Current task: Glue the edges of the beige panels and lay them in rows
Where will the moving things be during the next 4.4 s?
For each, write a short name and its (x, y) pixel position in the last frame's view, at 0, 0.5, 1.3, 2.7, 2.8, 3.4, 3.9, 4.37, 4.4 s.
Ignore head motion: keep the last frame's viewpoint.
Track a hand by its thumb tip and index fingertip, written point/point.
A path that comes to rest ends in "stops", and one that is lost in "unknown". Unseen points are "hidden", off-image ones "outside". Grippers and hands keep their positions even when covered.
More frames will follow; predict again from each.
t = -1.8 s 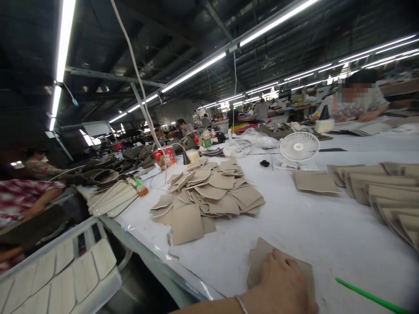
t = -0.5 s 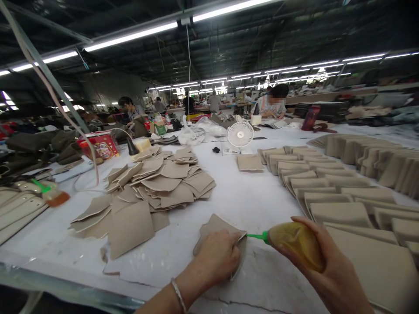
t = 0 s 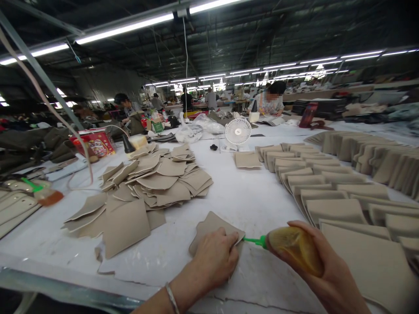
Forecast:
glue bottle with green nozzle: (292, 248) (295, 245) (296, 254) (292, 282) (296, 272) (290, 286) (295, 285) (292, 246) (291, 245)
left hand: (234, 245)/(240, 244) (234, 246)/(242, 240) (232, 248)/(241, 236) stops
right hand: (281, 245)/(288, 224) (288, 243)/(294, 226) (290, 256)/(292, 236) (289, 276)/(289, 250) (289, 273)/(290, 249) (289, 279)/(289, 257) (292, 284)/(294, 261) (289, 245)/(298, 230) (288, 247)/(297, 231)

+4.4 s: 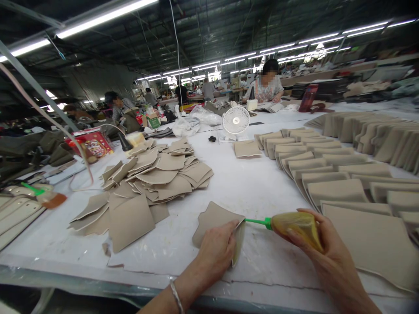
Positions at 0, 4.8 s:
beige panel: (219, 229) (252, 151)
left hand: (233, 233)/(242, 222) (210, 185)/(209, 174)

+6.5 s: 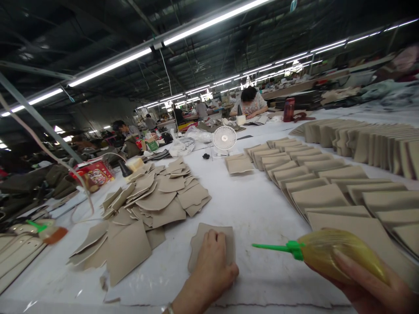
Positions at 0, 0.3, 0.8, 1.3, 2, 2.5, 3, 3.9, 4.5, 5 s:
glue bottle with green nozzle: (337, 256) (310, 247) (285, 239) (262, 235) (268, 235) (269, 240) (267, 263) (270, 266) (274, 273) (270, 248)
left hand: (231, 266)/(228, 245) (229, 263)/(228, 243) (219, 243)/(228, 246) (219, 245)/(227, 245) (222, 247)/(230, 239) (220, 246)/(231, 240) (220, 248)/(228, 236) stops
right hand: (329, 250)/(320, 234) (305, 245)/(305, 225) (278, 240)/(284, 218) (253, 238)/(257, 215) (259, 235)/(265, 217) (262, 241)/(266, 223) (262, 255)/(266, 236) (264, 264)/(267, 243) (268, 272)/(271, 249) (265, 246)/(272, 231)

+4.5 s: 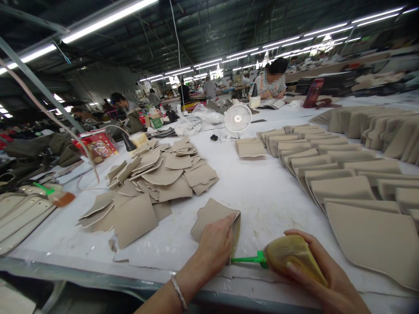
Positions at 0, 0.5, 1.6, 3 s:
glue bottle with green nozzle: (292, 257) (291, 234) (291, 224) (291, 223)
right hand: (288, 257)/(288, 234) (287, 231)/(292, 217) (285, 221)/(292, 207) (286, 219)/(293, 207)

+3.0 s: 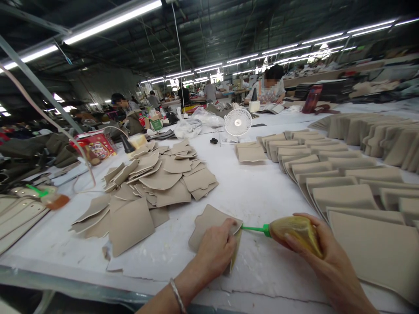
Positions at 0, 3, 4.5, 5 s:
glue bottle with green nozzle: (293, 234) hidden (379, 270) (320, 239)
beige panel: (215, 232) (253, 156) stops
beige panel: (130, 226) (128, 229) (224, 233) (221, 232)
left hand: (229, 236)/(239, 226) (108, 233)/(123, 219) (245, 251)/(243, 232) (236, 228)/(245, 223)

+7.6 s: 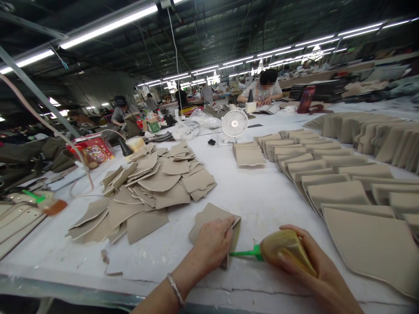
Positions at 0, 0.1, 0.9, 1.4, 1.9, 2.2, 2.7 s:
glue bottle with green nozzle: (285, 251) (283, 255) (292, 255) (288, 250) (283, 245) (284, 221) (284, 218)
right hand: (282, 245)/(284, 229) (280, 247)/(281, 231) (285, 255)/(288, 236) (284, 245)/(287, 231) (279, 235)/(281, 223) (280, 219)/(284, 209) (280, 217)/(283, 207)

